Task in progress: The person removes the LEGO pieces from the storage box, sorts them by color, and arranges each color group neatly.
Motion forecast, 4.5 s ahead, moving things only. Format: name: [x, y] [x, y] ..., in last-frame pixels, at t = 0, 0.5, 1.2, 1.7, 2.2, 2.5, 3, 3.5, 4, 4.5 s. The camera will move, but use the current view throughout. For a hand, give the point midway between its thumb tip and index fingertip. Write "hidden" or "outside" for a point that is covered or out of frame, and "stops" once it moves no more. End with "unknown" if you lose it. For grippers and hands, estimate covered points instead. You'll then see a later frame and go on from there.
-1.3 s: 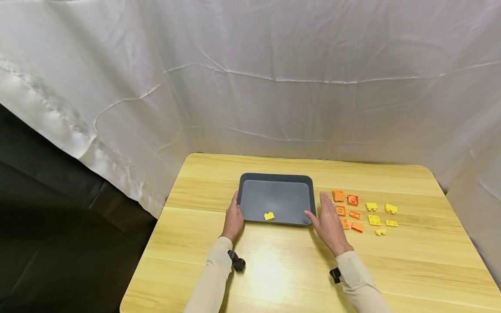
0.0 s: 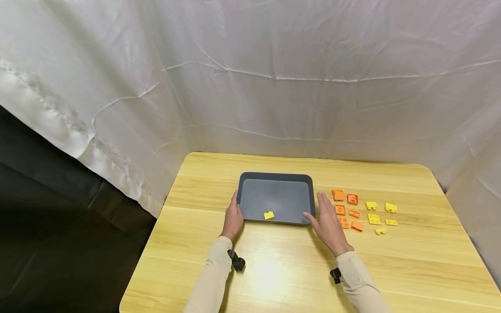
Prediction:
left hand: [239, 197] [240, 196] [244, 200] [244, 205] stops

